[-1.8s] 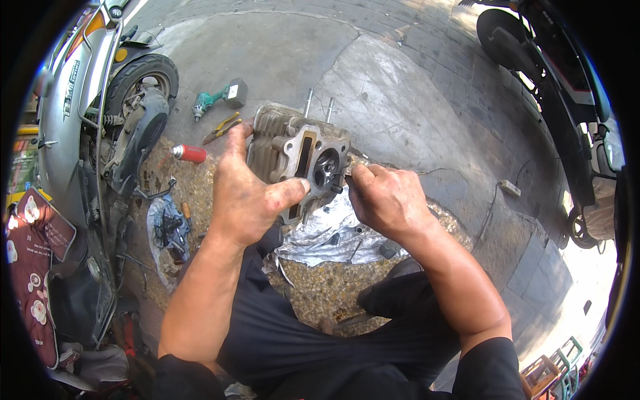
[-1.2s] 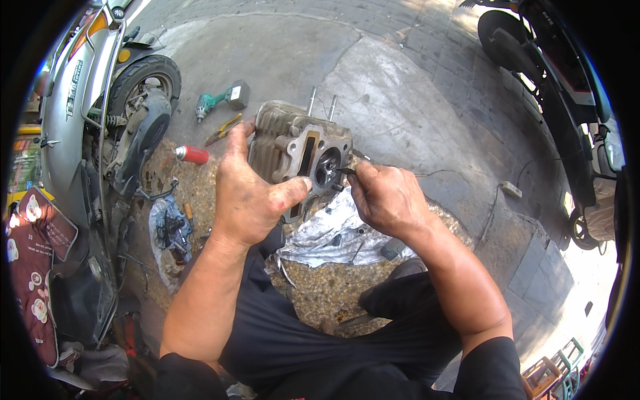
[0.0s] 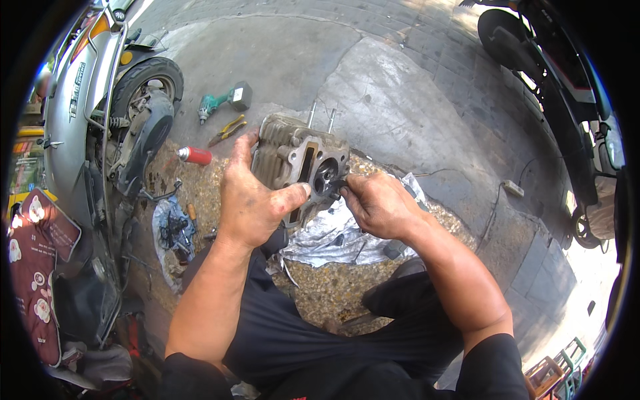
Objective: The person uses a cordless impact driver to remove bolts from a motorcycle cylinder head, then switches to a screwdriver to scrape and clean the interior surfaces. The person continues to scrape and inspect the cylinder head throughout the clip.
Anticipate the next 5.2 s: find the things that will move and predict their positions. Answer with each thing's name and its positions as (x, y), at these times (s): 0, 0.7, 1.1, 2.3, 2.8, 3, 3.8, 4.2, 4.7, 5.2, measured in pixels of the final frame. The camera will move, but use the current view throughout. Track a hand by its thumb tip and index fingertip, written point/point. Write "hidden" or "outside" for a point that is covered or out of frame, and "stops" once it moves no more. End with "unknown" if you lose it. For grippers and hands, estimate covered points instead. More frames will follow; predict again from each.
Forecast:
metal motorcycle cylinder head: (300, 168) (277, 155) (253, 166) (174, 185) (227, 144) (283, 129) (346, 134) (345, 116) (332, 112) (260, 160)
black and red utility knife: (343, 186) (399, 237) (382, 265) (379, 256) stops
thin yellow-handled screwdriver: hidden hidden hidden hidden hidden (353, 156) (432, 146) (402, 156) (356, 232) (331, 268)
left hand: (305, 189)/(273, 131) (280, 172)/(244, 126) (232, 173)/(221, 138) (162, 193)/(152, 179) (226, 159)/(206, 128) (287, 143)/(256, 105) (354, 162)/(308, 104) (353, 158)/(303, 107) (346, 174)/(290, 110) (267, 173)/(238, 136)
right hand: (344, 194)/(354, 194) (388, 194)/(387, 207) (386, 235)/(394, 232) (268, 287)/(264, 274) (328, 210)/(323, 187) (379, 162)/(377, 144) (401, 156)/(403, 147) (407, 173)/(412, 181) (353, 256)/(349, 247) (385, 240)/(391, 238)

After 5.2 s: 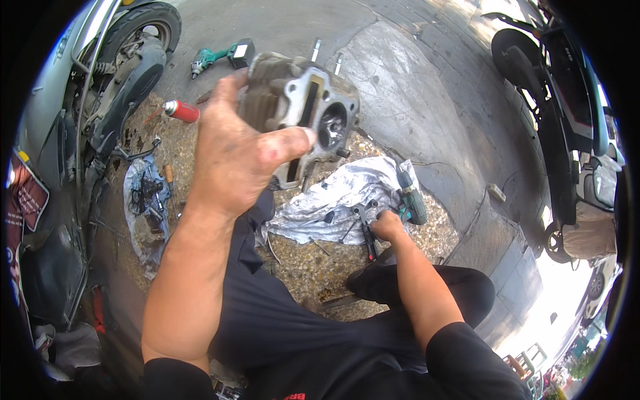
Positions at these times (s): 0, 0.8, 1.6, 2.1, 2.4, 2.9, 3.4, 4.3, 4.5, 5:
metal motorcycle cylinder head: (300, 115) (325, 107) (346, 101) (349, 94) (353, 95) (344, 95) (346, 96) (335, 92) (340, 94) (340, 97)
black and red utility knife: (368, 238) (387, 191) (382, 147) (388, 148) (380, 153) (386, 252) (389, 245) (396, 254) (399, 262) (367, 155)
left hand: (317, 131)/(270, 83) (322, 126)/(275, 69) (344, 137)/(298, 60) (353, 140)/(288, 49) (358, 141)/(287, 48) (350, 137)/(284, 51) (352, 137)/(290, 52) (340, 134)/(275, 47) (344, 138)/(277, 48) (345, 144)/(274, 51)
right hand: (374, 222)/(379, 221) (386, 181)/(390, 175) (369, 165)/(375, 174) (369, 169)/(373, 181) (363, 176)/(368, 186) (353, 166)/(345, 196) (353, 159)/(346, 196) (356, 163)/(348, 183) (350, 163)/(347, 182) (350, 166)/(355, 182)

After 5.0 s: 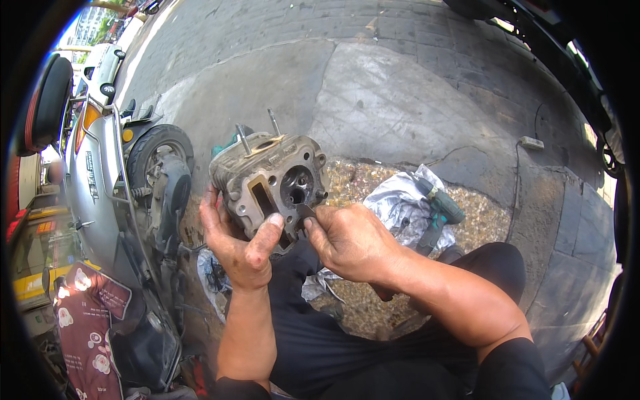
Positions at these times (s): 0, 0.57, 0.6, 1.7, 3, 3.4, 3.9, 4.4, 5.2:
metal motorcycle cylinder head: (268, 184) (263, 185) (263, 184) (264, 191) (274, 196) (279, 196) (285, 200) (291, 208) (294, 208)
black and red utility knife: (308, 214) (315, 216) (313, 215) (318, 203) (320, 226) (329, 208) (337, 211) (345, 208) (348, 208)
left hand: (276, 220)/(217, 176) (280, 229)/(207, 181) (280, 229)/(206, 182) (280, 225)/(215, 181) (282, 226)/(229, 179) (289, 226)/(235, 176) (291, 225)/(246, 177) (294, 230)/(253, 178) (297, 231)/(256, 176)
right hand: (308, 225)/(323, 232) (315, 227)/(332, 235) (315, 227)/(331, 235) (328, 219)/(341, 219) (327, 238)/(341, 236) (335, 221)/(352, 222) (350, 219)/(362, 216) (351, 222)/(364, 223) (356, 220)/(369, 221)

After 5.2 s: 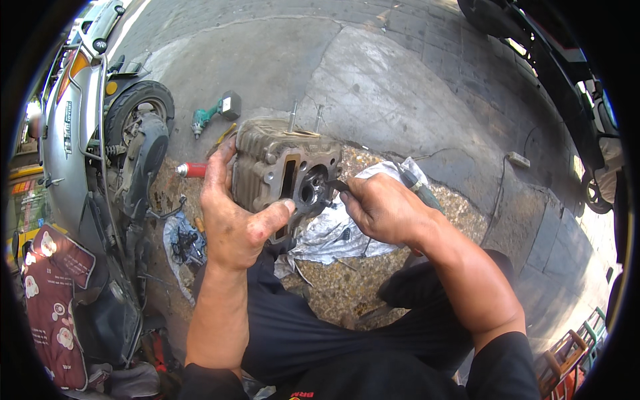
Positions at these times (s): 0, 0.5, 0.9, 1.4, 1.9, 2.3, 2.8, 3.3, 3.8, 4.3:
black and red utility knife: (338, 186) (341, 187) (337, 196) (337, 192) (339, 198) (341, 189) (338, 205) (340, 190) (343, 185) (342, 200)
left hand: (288, 201)/(248, 136) (289, 200)/(250, 134) (292, 203)/(256, 136) (288, 201)/(254, 136) (290, 199)/(252, 136) (289, 196)/(250, 136) (288, 202)/(254, 136) (288, 202)/(256, 135) (286, 202)/(261, 147) (285, 194)/(260, 146)
right hand: (346, 200)/(357, 204) (348, 199)/(358, 202) (342, 208)/(352, 211) (341, 207)/(352, 211) (353, 209)/(362, 203) (351, 200)/(362, 198) (350, 214)/(360, 210) (351, 203)/(363, 201) stops

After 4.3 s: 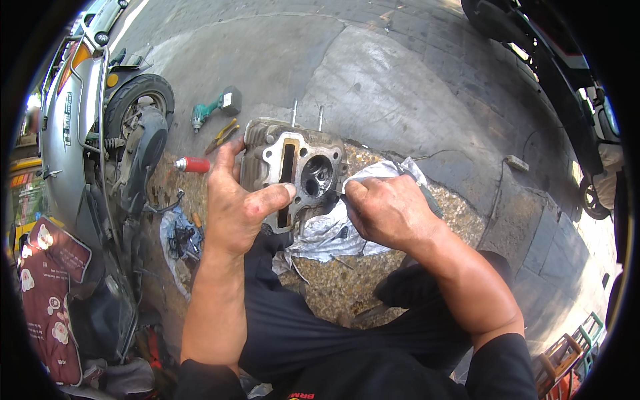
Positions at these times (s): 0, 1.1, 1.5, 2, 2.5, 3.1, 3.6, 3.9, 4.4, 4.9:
metal motorcycle cylinder head: (291, 173) (303, 152) (303, 151) (296, 146) (292, 148) (287, 160) (272, 131) (276, 131) (278, 133) (282, 131)
black and red utility knife: (342, 197) (336, 176) (334, 172) (325, 163) (381, 260) (393, 182) (333, 145) (326, 146) stops
left hand: (286, 189)/(262, 140) (318, 183)/(263, 124) (317, 184)/(262, 122) (314, 178)/(255, 115) (306, 181)/(251, 117) (319, 269)/(169, 151) (278, 161)/(230, 111) (287, 163)/(232, 107) (294, 163)/(238, 109) (303, 164)/(236, 104)
right hand: (353, 200)/(363, 197) (343, 191)/(355, 198) (343, 189)/(354, 193) (328, 182)/(339, 188) (331, 184)/(339, 192) (402, 116)/(376, 129) (345, 159)/(356, 158) (337, 160)/(347, 159) (342, 167)/(346, 163) (342, 167)/(345, 161)

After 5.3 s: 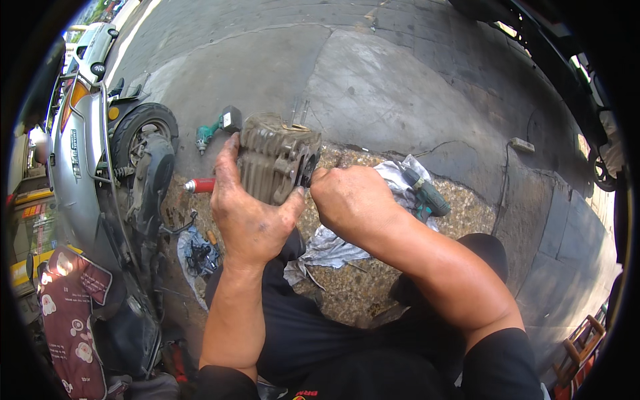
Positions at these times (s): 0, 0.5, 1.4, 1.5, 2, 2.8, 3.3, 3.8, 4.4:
metal motorcycle cylinder head: (279, 160) (280, 169) (271, 136) (272, 136) (253, 146) (298, 170) (303, 187) (306, 196) (306, 195)
black and red utility knife: (309, 178) (380, 194) (341, 221) (341, 226) (317, 168) (323, 166) (324, 174) (341, 146) (345, 144)
left hand: (293, 187)/(238, 136) (273, 182)/(245, 143) (293, 182)/(203, 136) (292, 175)/(206, 133) (273, 173)/(203, 134) (313, 198)/(262, 143) (313, 201)/(269, 149) (312, 209)/(275, 162) (310, 205)/(274, 157)
right hand: (328, 196)/(330, 192) (326, 149)/(339, 137) (314, 146)/(317, 162) (314, 146)/(316, 164) (323, 175)/(335, 177) (335, 179)/(346, 176) (341, 186)/(351, 184) (356, 164)/(362, 164) (360, 164)/(367, 168)

